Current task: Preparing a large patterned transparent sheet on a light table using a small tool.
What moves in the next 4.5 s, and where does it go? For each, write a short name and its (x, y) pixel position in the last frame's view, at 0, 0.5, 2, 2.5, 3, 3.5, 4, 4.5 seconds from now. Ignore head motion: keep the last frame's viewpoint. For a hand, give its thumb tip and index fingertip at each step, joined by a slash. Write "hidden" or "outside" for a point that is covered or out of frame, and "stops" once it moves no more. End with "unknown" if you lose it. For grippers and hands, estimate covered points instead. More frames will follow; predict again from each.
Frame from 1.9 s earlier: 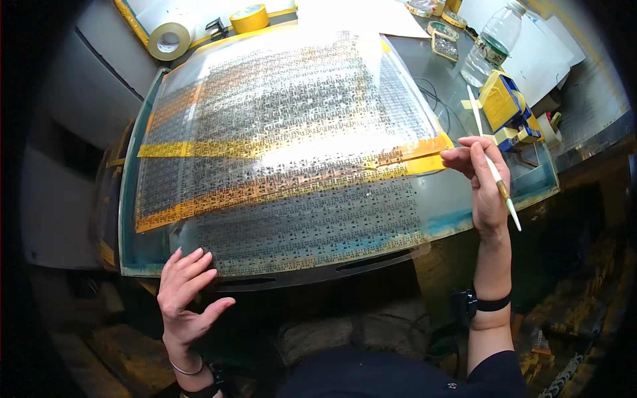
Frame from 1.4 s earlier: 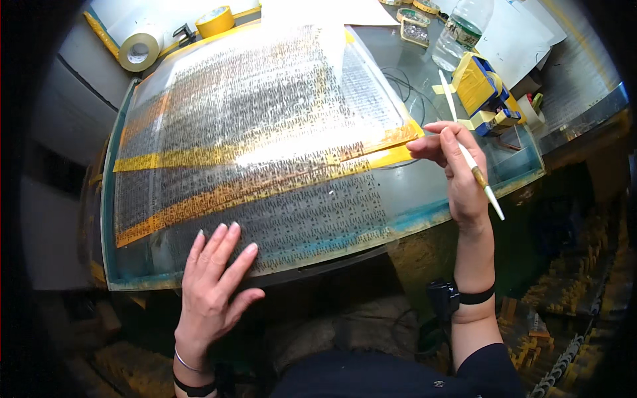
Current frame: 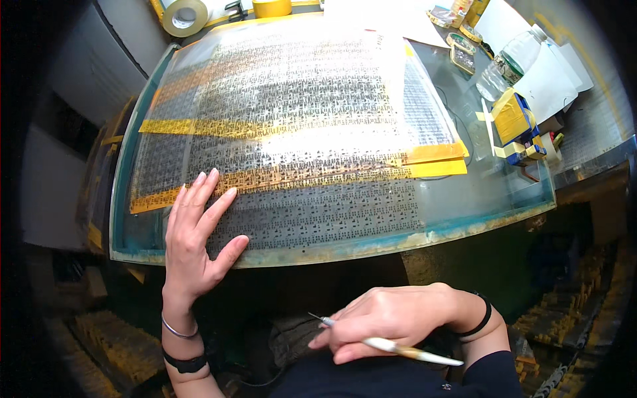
white craft knife with a brown band: (396, 348) (412, 228) (415, 227) (394, 262) (468, 248) (483, 202) stops
large transparent sheet with black pattern: (299, 127) (299, 127) (299, 127) (299, 127) (299, 127) (288, 158) (289, 155) (290, 152)
left hand: (245, 238)/(229, 190) (243, 238)/(228, 191) (244, 237)/(230, 190) (241, 238)/(226, 192) (240, 237)/(225, 192) (262, 325)/(244, 270) (315, 312)/(327, 273) (309, 292)/(322, 269)
right hand: (348, 364)/(335, 352) (362, 225)/(357, 219) (360, 231)/(357, 225) (347, 226)/(340, 197) (428, 226)/(404, 215) (461, 163)/(445, 156) stops

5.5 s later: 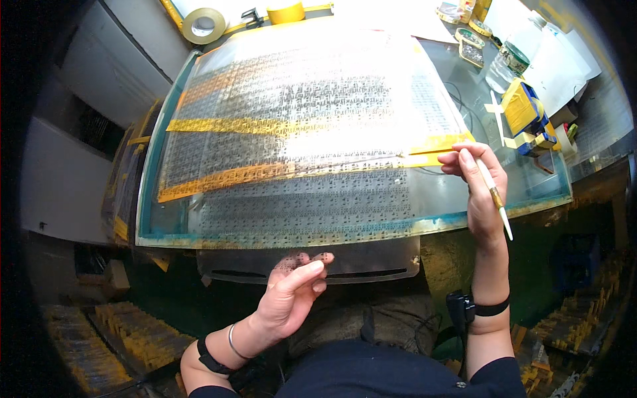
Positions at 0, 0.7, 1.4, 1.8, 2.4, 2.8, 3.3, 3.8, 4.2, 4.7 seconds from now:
white craft knife with a brown band: (493, 190) (487, 194) (411, 274) (460, 194) (505, 176) (507, 176) (505, 175) (502, 181) (498, 180) (513, 183)
large transparent sheet with black pattern: (304, 144) (269, 152) (212, 122) (266, 107) (316, 136) (306, 140) (305, 140) (322, 146) (309, 149) (314, 156)
left hand: (316, 267)/(310, 260) (227, 262)/(226, 254) (141, 228)/(135, 208) (144, 225)/(138, 204) (171, 192)/(172, 170) (170, 192)/(171, 169) (167, 192)/(166, 168) (167, 191)/(164, 168) (163, 195)/(160, 173) (163, 196)/(162, 174)
right hand: (465, 151)/(453, 146) (459, 154)/(448, 148) (374, 261)/(364, 246) (434, 146)/(421, 141) (474, 149)/(473, 142) (479, 151)/(478, 143) (478, 150)/(478, 141) (472, 150)/(469, 143) (470, 148)/(467, 141) (492, 147)/(485, 141)

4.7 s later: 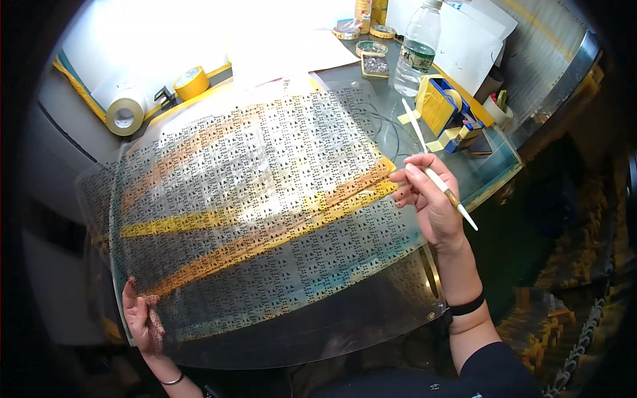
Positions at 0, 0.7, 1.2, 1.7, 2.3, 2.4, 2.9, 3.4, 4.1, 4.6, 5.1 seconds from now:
white craft knife with a brown band: (447, 192) (447, 190) (452, 186) (452, 184) (451, 183) (452, 181) (451, 182) (452, 185) (432, 212) (316, 256) (455, 302)
large transparent sheet with black pattern: (259, 219) (264, 212) (228, 229) (224, 226) (220, 226) (221, 227) (222, 225) (219, 209) (196, 184) (173, 195) (228, 239)
left hand: (137, 297)/(130, 277) (143, 301)/(135, 280) (143, 297)/(135, 275) (141, 297)/(134, 275) (140, 297)/(134, 273) (140, 296)/(134, 273) (139, 296)/(135, 274) (131, 293)/(125, 273) (120, 296)/(113, 280) (110, 321)/(100, 307) (103, 362)/(94, 353)
right hand: (414, 167)/(406, 161) (414, 164)/(407, 158) (421, 166)/(417, 156) (422, 163)/(418, 155) (423, 162)/(419, 156) (423, 162)/(418, 155) (423, 162)/(419, 156) (421, 164)/(418, 158) (387, 194)/(381, 184) (301, 278)/(291, 221) (410, 296)/(416, 294)

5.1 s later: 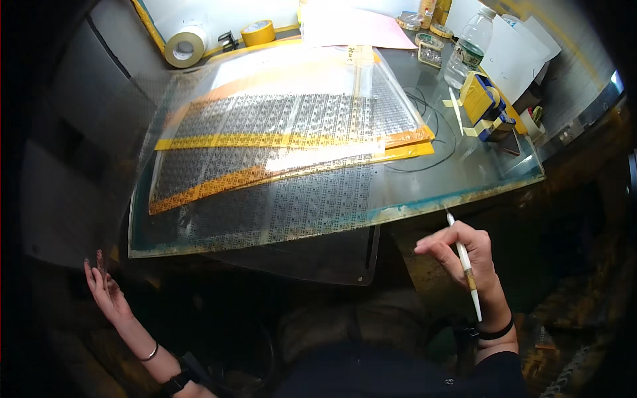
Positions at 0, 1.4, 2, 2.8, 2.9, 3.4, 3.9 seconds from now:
white craft knife with a brown band: (467, 267) (516, 213) (512, 203) (473, 174) (474, 173) (478, 175) (478, 176)
large transparent sheet with black pattern: (259, 179) (299, 133) (300, 120) (280, 134) (277, 140) (265, 141) (268, 147)
left hand: (92, 268)/(86, 259) (108, 254)/(102, 246) (167, 191)/(148, 180) (197, 217)/(189, 197) (195, 221)/(185, 203) (158, 227)/(180, 219) (152, 234)/(180, 236)
right hand: (426, 249)/(431, 251) (497, 185)/(494, 167) (495, 177)/(494, 160) (445, 147)/(441, 130) (447, 147)/(443, 130) (449, 147)/(448, 131) (449, 150)/(448, 133)

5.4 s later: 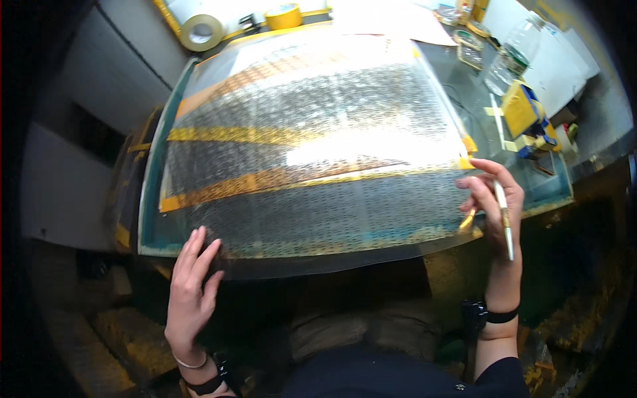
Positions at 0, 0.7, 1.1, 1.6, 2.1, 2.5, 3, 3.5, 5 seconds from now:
white craft knife with a brown band: (504, 211) (503, 210) (502, 210) (499, 212) (441, 210) (441, 215) stops
large transparent sheet with black pattern: (328, 164) (307, 163) (306, 162) (308, 146) (299, 138) stops
left hand: (215, 275)/(216, 243) (214, 265)/(213, 240) (200, 266)/(201, 243) (175, 232)/(179, 219) (342, 244)/(345, 215) (350, 234)/(345, 192) (349, 238)/(365, 222) (345, 241)/(360, 235) (348, 241)/(343, 243)
right hand: (473, 180)/(471, 159) (476, 178)/(473, 161) (476, 177)/(473, 161) (468, 179)/(466, 164) (404, 182)/(398, 169) (403, 186)/(397, 173) stops

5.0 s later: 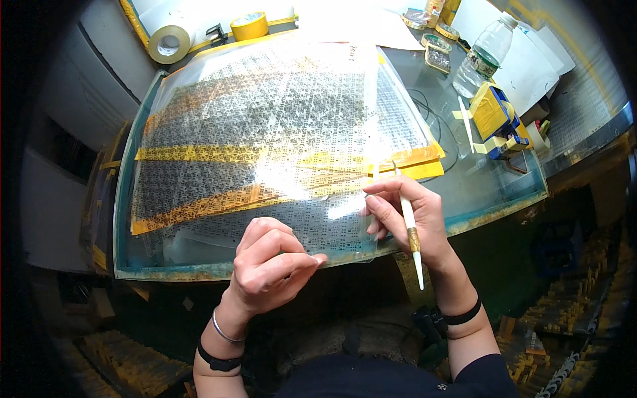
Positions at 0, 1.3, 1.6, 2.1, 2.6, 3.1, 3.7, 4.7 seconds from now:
white craft knife with a brown band: (410, 229) (396, 235) (397, 236) (396, 237) (396, 237) (399, 240) (404, 231) (410, 230)
left hand: (318, 257)/(312, 260) (320, 261)/(325, 259) (319, 261)/(325, 258) (320, 260)/(325, 260) (320, 256)/(319, 264) (316, 260)/(329, 253) (321, 275)/(333, 268) (339, 284)/(337, 268)

